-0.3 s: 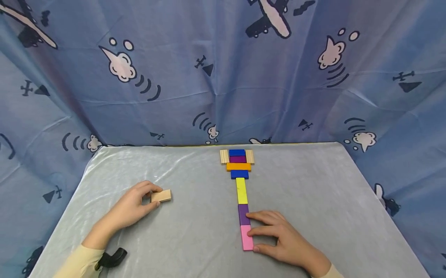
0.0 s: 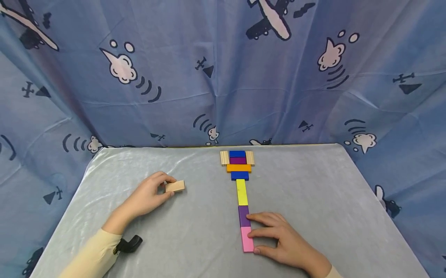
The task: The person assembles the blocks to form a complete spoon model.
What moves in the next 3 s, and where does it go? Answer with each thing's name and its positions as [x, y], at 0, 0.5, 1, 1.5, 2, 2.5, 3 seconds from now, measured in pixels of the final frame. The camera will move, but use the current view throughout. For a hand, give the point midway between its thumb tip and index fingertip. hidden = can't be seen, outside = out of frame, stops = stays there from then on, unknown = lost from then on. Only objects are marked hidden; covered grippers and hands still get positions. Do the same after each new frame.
plain wooden block: [175, 186] [198, 169] [219, 156] [232, 146] [236, 145] stops
left hand: [184, 187] [206, 170] [226, 158] [239, 148] [244, 146] stops

